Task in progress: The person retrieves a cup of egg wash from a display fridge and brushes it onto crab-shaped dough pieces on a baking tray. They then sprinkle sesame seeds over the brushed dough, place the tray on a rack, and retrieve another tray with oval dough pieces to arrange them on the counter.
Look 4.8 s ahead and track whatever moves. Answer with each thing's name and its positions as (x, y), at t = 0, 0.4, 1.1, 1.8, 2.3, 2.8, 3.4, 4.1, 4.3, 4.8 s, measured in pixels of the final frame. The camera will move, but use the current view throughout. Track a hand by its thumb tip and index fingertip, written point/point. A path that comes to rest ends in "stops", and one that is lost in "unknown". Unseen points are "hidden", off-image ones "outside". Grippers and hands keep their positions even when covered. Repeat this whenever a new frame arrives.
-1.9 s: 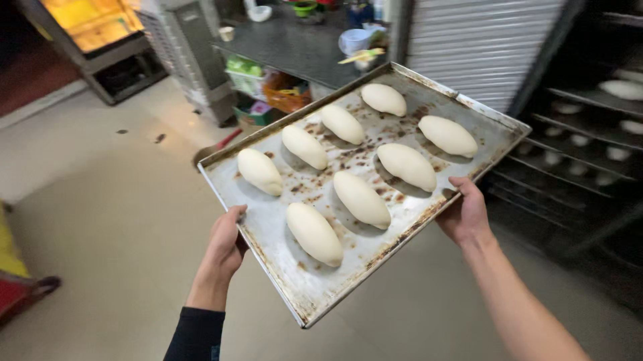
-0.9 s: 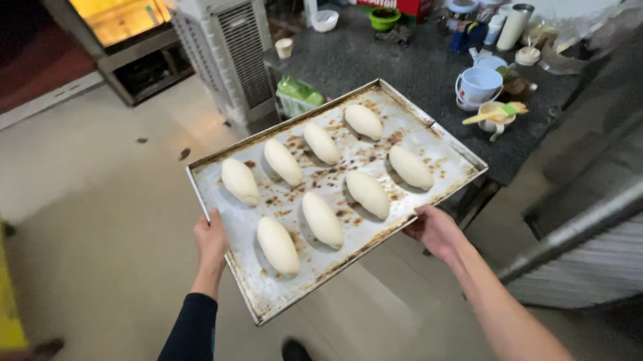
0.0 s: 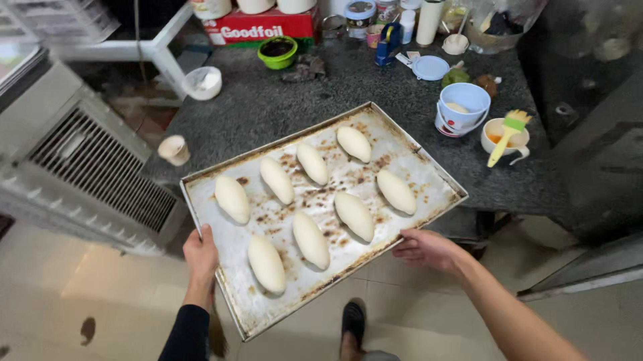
metal baking tray: (316, 211) (323, 177) (328, 167) (331, 146) stops
oval dough piece: (276, 179) (306, 149) (318, 136) (318, 129) (304, 134) (301, 125) stops
small razor blade: hidden hidden hidden (199, 166) (199, 166) (199, 166) (205, 209) (228, 148) (238, 120) hidden
left hand: (206, 224)/(211, 230) (231, 172)/(232, 183) (247, 147)/(243, 142) (320, 137)/(321, 123) (306, 143)/(303, 132) (239, 143)/(237, 136) (205, 221)/(211, 225) (232, 161)/(234, 166) (243, 135)/(243, 138) (270, 125)/(267, 127)
right hand: (404, 230)/(393, 241) (392, 216)/(382, 229) (379, 177)/(378, 198) (360, 113)/(356, 124) (347, 119)/(344, 128) (317, 116)/(314, 126) (262, 135)/(264, 146) (281, 128)/(281, 138) (298, 123)/(296, 132) (319, 118)/(317, 127)

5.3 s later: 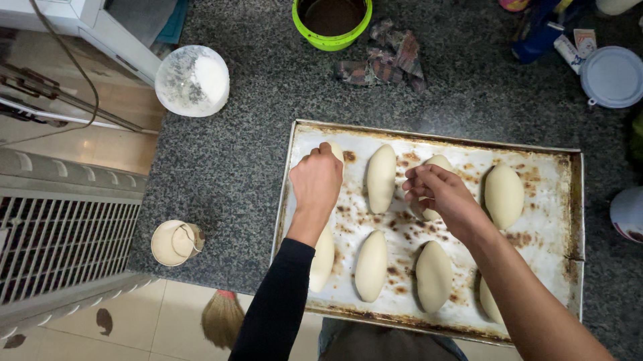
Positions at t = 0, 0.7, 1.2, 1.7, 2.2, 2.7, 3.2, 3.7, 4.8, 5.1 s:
small razor blade: hidden (366, 166) hidden hidden hidden hidden (463, 210) (520, 196) (565, 225) (578, 234)
left hand: (332, 158)/(325, 157) (361, 176)/(356, 179) (385, 160)/(377, 158) (384, 214)/(377, 215) (439, 165)/(431, 166) (437, 193)/(431, 192) (443, 217)/(434, 219) (497, 196)/(486, 201) (529, 241)/(516, 241) (535, 236)/(530, 241)
right hand: (420, 169)/(410, 177) (433, 165)/(423, 176) (457, 173)/(442, 181) (468, 176)/(453, 183) (511, 180)/(497, 187) (521, 186)/(507, 193) (527, 193)/(510, 196) (565, 201)/(547, 203) (576, 206)/(557, 211) (563, 212)/(536, 216)

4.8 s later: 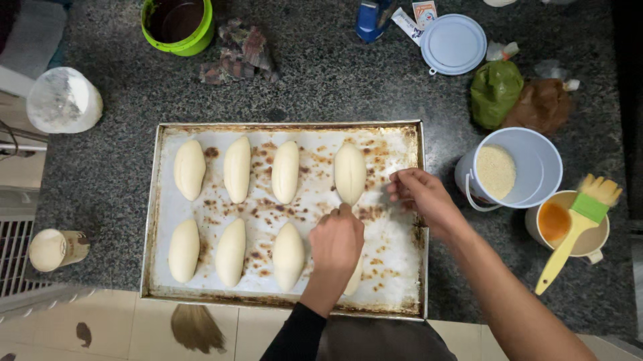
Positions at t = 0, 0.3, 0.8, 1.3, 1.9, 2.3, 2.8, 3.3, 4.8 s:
small razor blade: (329, 195) (335, 201) (229, 230) (152, 260) hidden hidden hidden hidden hidden
left hand: (356, 213)/(347, 216) (327, 210)/(326, 215) (222, 245)/(225, 248) (150, 269)/(148, 275) (173, 245)/(167, 245) (177, 282)/(173, 283) (193, 262)/(189, 268) (226, 243)/(220, 244) (287, 259)/(280, 258)
right hand: (403, 173)/(393, 181) (357, 184)/(346, 190) (240, 226)/(243, 226) (221, 216)/(224, 221) (229, 222)/(232, 227) (230, 224)/(232, 230) (249, 220)/(250, 226) (279, 221)/(279, 227) (345, 228)/(341, 237)

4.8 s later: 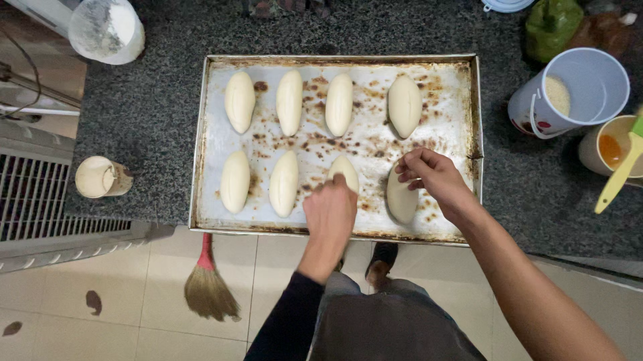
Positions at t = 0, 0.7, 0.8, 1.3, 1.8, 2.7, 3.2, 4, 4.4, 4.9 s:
small razor blade: hidden hidden hidden hidden (363, 207) (172, 208) hidden hidden hidden hidden
yellow and green pastry brush: (625, 165) (625, 165) (625, 165) (625, 165) (625, 165) (625, 165) (625, 165) (625, 165) outside outside
cream cup of egg wash: (616, 148) (616, 148) (616, 148) (616, 148) (616, 148) (616, 148) (616, 148) (616, 148) (600, 161) (594, 183)
left hand: (346, 189)/(339, 188) (390, 186)/(383, 190) (400, 182)/(393, 185) (403, 195)/(397, 194) (362, 220)/(354, 225) (169, 218)/(173, 216) (133, 196)/(144, 207) (495, 129)/(476, 107) (596, 177)/(629, 170) outside
right hand: (409, 156)/(402, 167) (445, 166)/(436, 174) (452, 168)/(443, 177) (461, 175)/(452, 184) (429, 163)/(422, 169) (254, 140)/(255, 148) (257, 138)/(257, 146) (623, 194)/(620, 197) (592, 181)/(578, 181) (574, 197)/(554, 195)

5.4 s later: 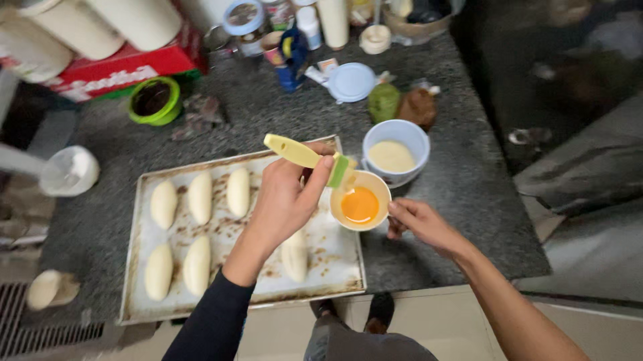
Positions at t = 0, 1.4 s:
yellow and green pastry brush: (313, 159) (14, 169)
cream cup of egg wash: (360, 201) (146, 193)
left hand: (329, 160)/(330, 154) (88, 170)/(89, 167)
right hand: (391, 205)/(393, 223) (218, 202)/(218, 217)

